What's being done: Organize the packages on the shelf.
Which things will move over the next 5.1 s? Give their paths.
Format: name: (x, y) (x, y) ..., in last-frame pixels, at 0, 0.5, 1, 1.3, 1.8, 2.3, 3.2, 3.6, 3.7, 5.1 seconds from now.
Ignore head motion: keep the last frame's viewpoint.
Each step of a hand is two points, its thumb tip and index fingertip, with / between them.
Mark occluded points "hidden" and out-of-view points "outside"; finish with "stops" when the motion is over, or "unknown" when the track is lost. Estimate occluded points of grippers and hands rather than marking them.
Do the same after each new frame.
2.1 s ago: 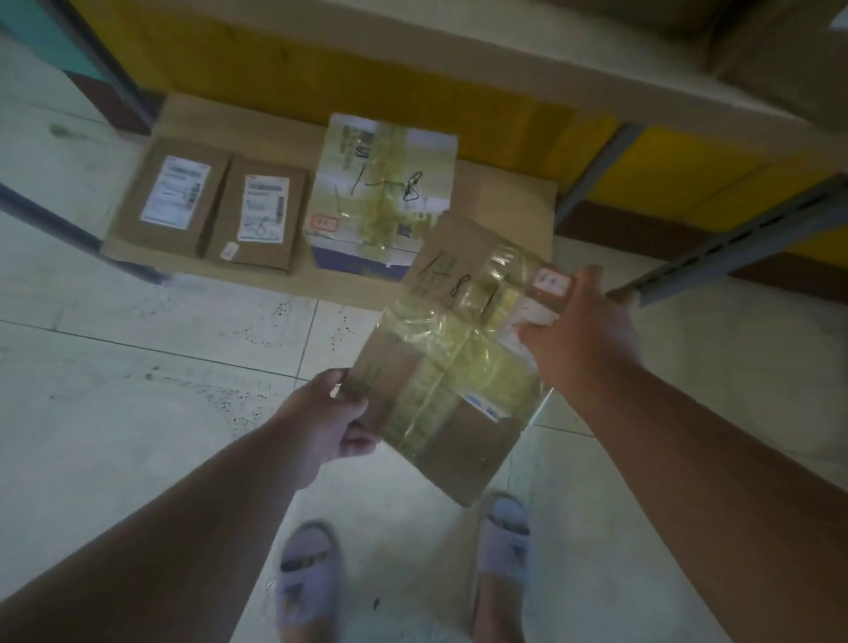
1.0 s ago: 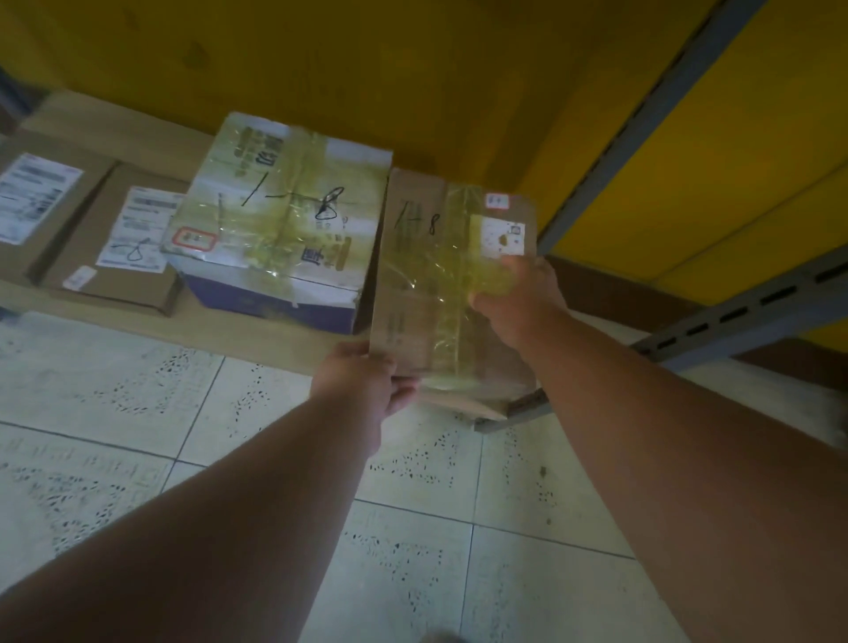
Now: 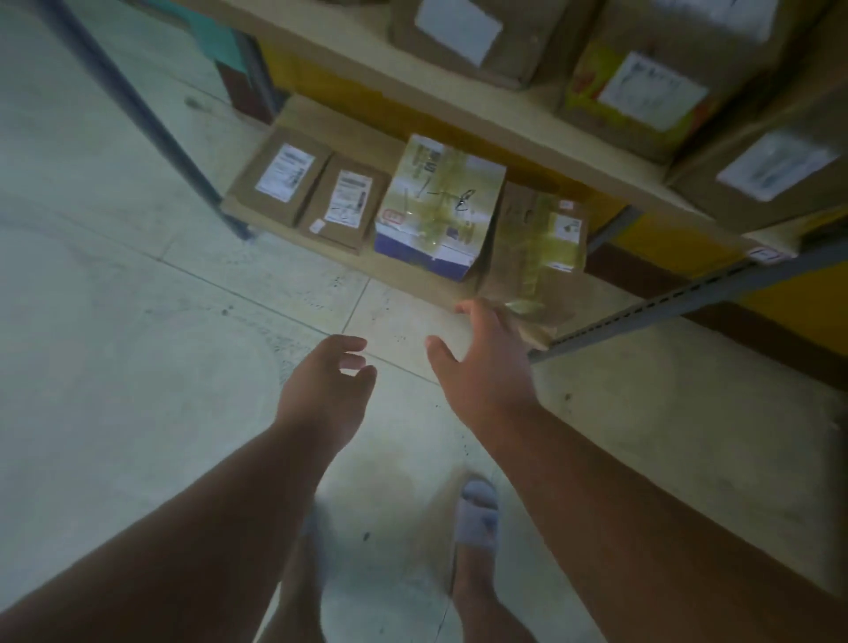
left hand: (368, 362)/(367, 342) outside unknown

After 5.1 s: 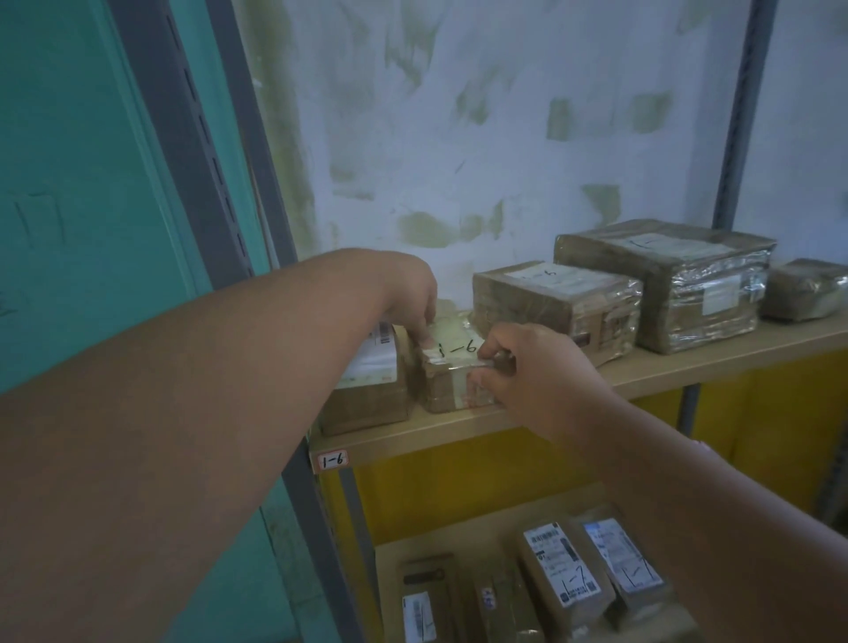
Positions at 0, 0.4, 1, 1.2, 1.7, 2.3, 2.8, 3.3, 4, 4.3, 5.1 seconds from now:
large tape-wrapped brown box: (666, 281) (666, 281) (666, 281) (666, 281) (666, 281) (666, 281) (680, 283) (677, 283) (679, 293) (677, 292) (700, 293)
small crumpled taped parcel: (806, 289) (806, 289) (806, 289) (806, 289) (806, 289) (806, 289) hidden hidden hidden hidden (800, 271)
left hand: (434, 343)/(428, 318) (435, 340)/(433, 313) (524, 286)/(503, 274) (517, 292)/(506, 279) (499, 293)/(494, 279) (565, 277)/(559, 258) (615, 249)/(607, 218) (616, 259)/(606, 234) (612, 260)/(607, 240) (612, 263)/(614, 237) (762, 236)/(755, 230)
right hand: (472, 368)/(479, 353) (491, 355)/(488, 343) (603, 308)/(604, 275) (595, 315)/(598, 291) (583, 320)/(588, 297) (673, 284)/(675, 258) (732, 264)/(725, 223) (727, 272)/(714, 234) (722, 286)/(717, 244) (718, 285)/(714, 243) outside

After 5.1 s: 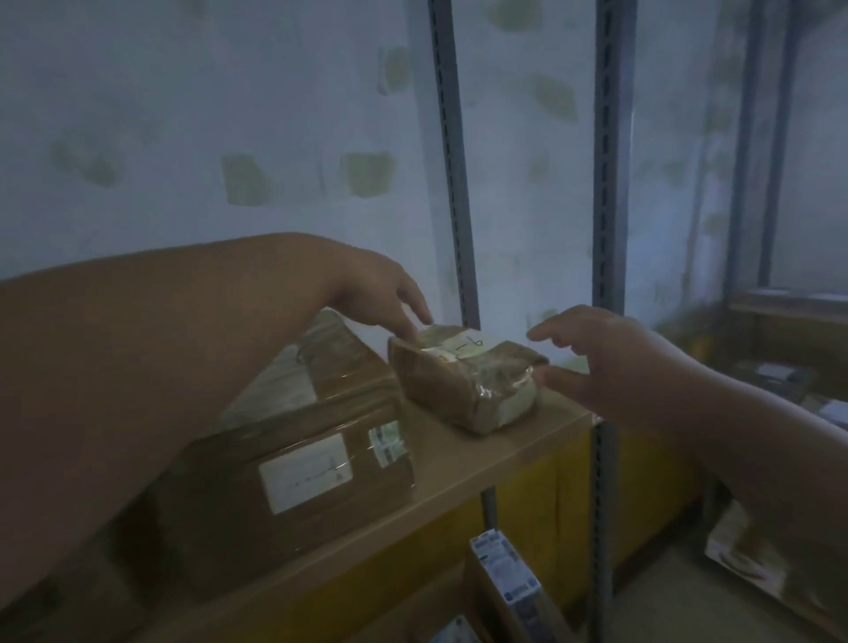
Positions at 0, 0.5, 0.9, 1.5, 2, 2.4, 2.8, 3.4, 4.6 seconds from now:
tall narrow box with blue lettering: (513, 590) (513, 590) (513, 590) (513, 590) (513, 590) (513, 590) (513, 590) (513, 590) (518, 610)
left hand: (424, 334)/(434, 320) (432, 354)/(429, 347) (429, 367)/(423, 357) (450, 343)/(449, 334) (492, 355)/(476, 325) (476, 489)/(452, 428) outside outside (523, 621)/(515, 575)
right hand: (529, 369)/(519, 329) (517, 382)/(507, 355) (510, 392)/(504, 365) (517, 364)/(516, 331) (574, 324)/(558, 284) (562, 358)/(533, 301) outside/(480, 585) (540, 601)/(530, 573) outside

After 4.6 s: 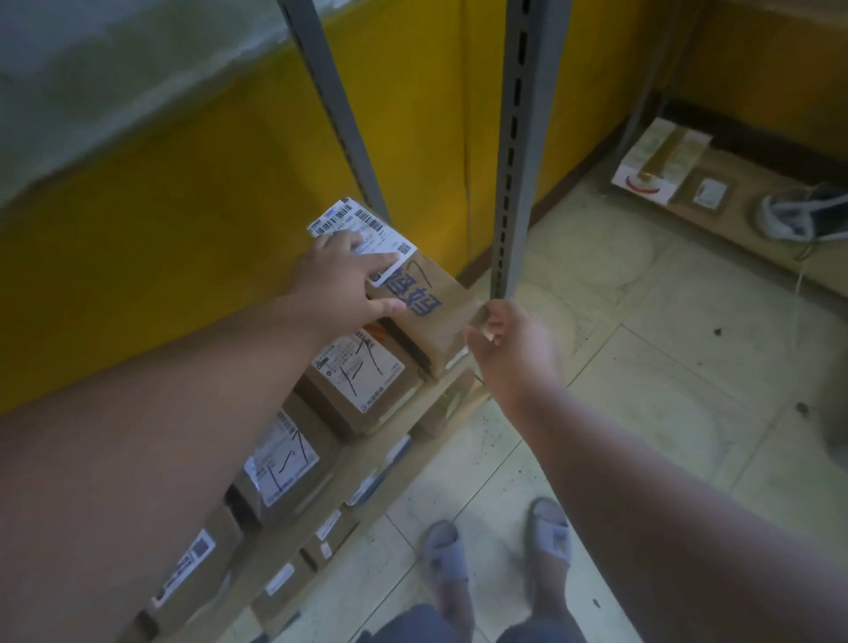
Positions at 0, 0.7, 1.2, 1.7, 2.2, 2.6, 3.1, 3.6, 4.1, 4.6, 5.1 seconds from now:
tall narrow box with blue lettering: (404, 285) (399, 278) (390, 272) stops
brown 1-7 box with orange mark: (362, 374) (362, 374) (359, 364) (354, 363) (349, 354) stops
brown 1-7 box with blue-cornered label: (285, 460) (285, 460) (285, 460) (285, 460) (285, 460) (266, 453) (272, 459) (279, 452) stops
brown 1-7 box with barcode label: (192, 570) (192, 570) (192, 570) (192, 570) (192, 570) (192, 570) (192, 570) (192, 570) (165, 543) (176, 525) (176, 525)
left hand: (405, 298)/(394, 248) (396, 301)/(386, 248) (353, 358)/(337, 311) (333, 364)/(314, 311) (302, 383)/(276, 326) (256, 432)/(237, 381) (261, 443)/(248, 409) (187, 472)/(159, 406) (156, 499)/(132, 459) (54, 528)/(42, 491) (60, 602)/(53, 582)
right hand: (470, 324)/(483, 303) (463, 324)/(483, 295) (410, 386)/(421, 346) (383, 408)/(407, 359) (364, 434)/(384, 390) (303, 500)/(329, 445) (306, 508)/(334, 452) (234, 584)/(260, 519) (193, 610)/(217, 545) outside/(154, 639) outside/(128, 635)

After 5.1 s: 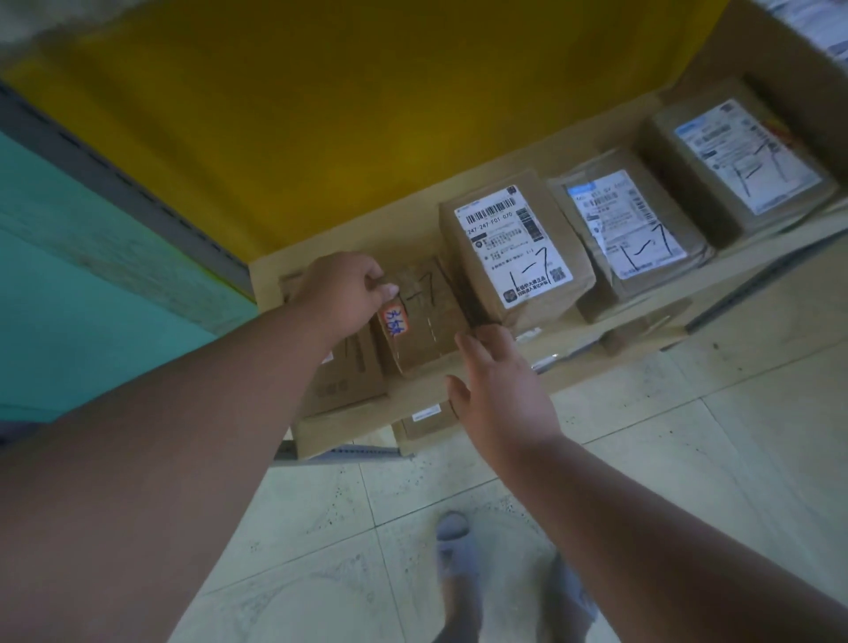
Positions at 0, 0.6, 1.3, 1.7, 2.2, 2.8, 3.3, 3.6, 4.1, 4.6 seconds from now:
flat brown box with black print: (338, 358) (338, 358) (336, 343) (339, 345) (335, 341) (341, 340) (341, 340) hidden hidden hidden
left hand: (393, 282)/(377, 271) (391, 295)/(377, 282) (335, 321)/(327, 260) (338, 323)/(325, 264) (354, 342)/(326, 286) (433, 541)/(389, 496) (427, 525)/(396, 502) (443, 477)/(419, 464) (437, 445)/(419, 434) (441, 441)/(411, 431)
right hand: (450, 368)/(459, 325) (440, 384)/(460, 354) (372, 438)/(375, 413) (374, 441)/(382, 415) (395, 443)/(404, 403) (434, 549)/(429, 485) (428, 497)/(415, 467) (442, 435)/(430, 413) (427, 397)/(407, 373) (424, 399)/(407, 373)

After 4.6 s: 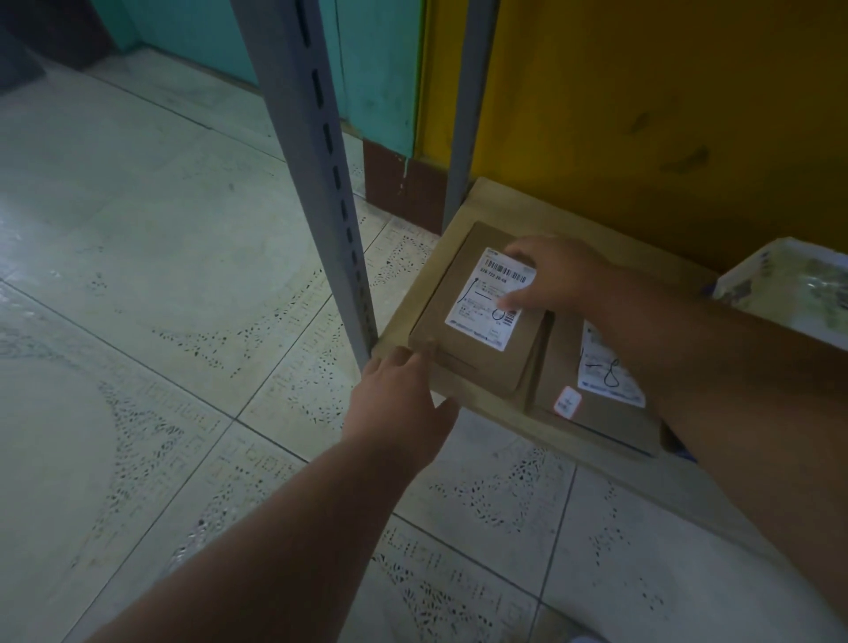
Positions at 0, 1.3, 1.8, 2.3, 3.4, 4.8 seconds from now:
flat brown mailer box with red-edged sticker: (603, 371) (606, 354) (601, 355) (613, 348) (613, 348) hidden
white and purple taped box: (788, 298) (788, 298) (788, 298) (788, 298) outside outside
left hand: (460, 389)/(428, 326) (572, 427)/(542, 385) (561, 431)/(530, 386) (601, 463)/(571, 403) (796, 407)/(747, 407) outside
right hand: (494, 310)/(503, 253) (589, 355)/(604, 300) (584, 354)/(605, 303) (648, 335)/(674, 270) outside outside

